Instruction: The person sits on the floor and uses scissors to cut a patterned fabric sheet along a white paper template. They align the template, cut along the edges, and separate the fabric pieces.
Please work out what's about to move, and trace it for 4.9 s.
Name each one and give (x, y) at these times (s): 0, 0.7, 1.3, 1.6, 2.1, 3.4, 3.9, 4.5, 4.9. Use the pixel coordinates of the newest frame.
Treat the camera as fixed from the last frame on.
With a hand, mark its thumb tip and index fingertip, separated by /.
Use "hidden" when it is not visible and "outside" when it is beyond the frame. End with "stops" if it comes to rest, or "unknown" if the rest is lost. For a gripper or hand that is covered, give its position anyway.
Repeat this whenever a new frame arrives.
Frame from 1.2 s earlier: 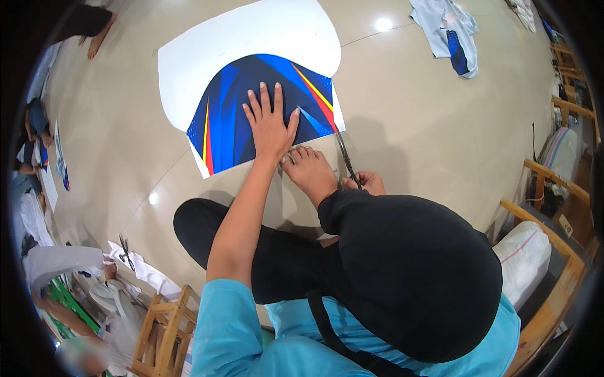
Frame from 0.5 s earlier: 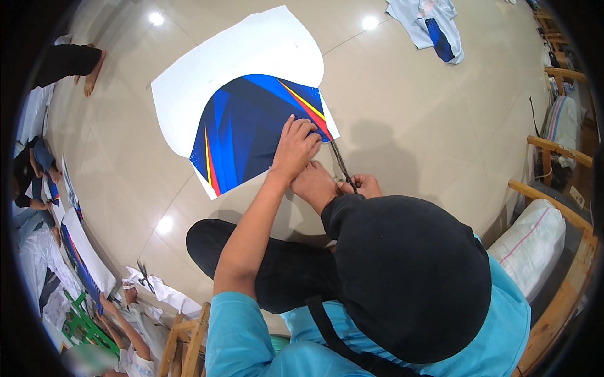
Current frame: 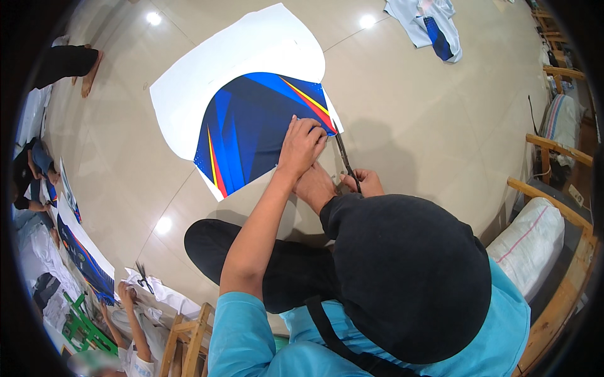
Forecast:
black scissors: (345, 159) (344, 158) (344, 158) (343, 158) (343, 157) (343, 153) (342, 152) (343, 146) (342, 143)
right hand: (341, 176)/(349, 185) (339, 172)/(348, 182) (339, 174)/(348, 184) (339, 175)/(347, 186) (338, 175)/(345, 185) (336, 164)/(346, 174) (336, 165)/(346, 174) (335, 159)/(345, 169) (335, 156)/(345, 166)

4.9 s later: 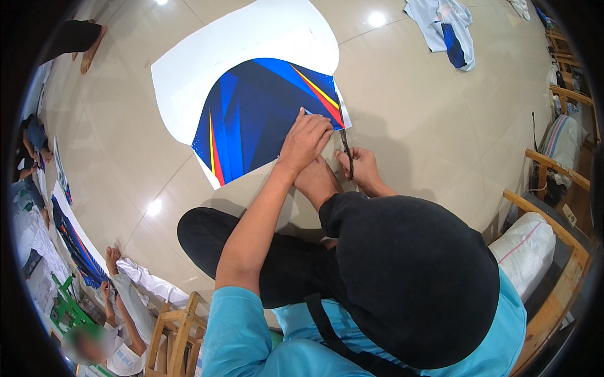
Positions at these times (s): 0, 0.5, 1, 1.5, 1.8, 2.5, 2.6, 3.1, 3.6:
black scissors: (344, 139) (344, 135) (343, 133) (343, 132) (343, 127) (342, 127) (342, 126) (342, 121) (354, 122)
right hand: (337, 152)/(345, 163) (336, 146)/(344, 157) (334, 144)/(343, 155) (335, 144)/(344, 154) (334, 137)/(343, 148) (333, 138)/(341, 147) (332, 137)/(341, 146) (331, 131)/(339, 141) (346, 132)/(352, 143)

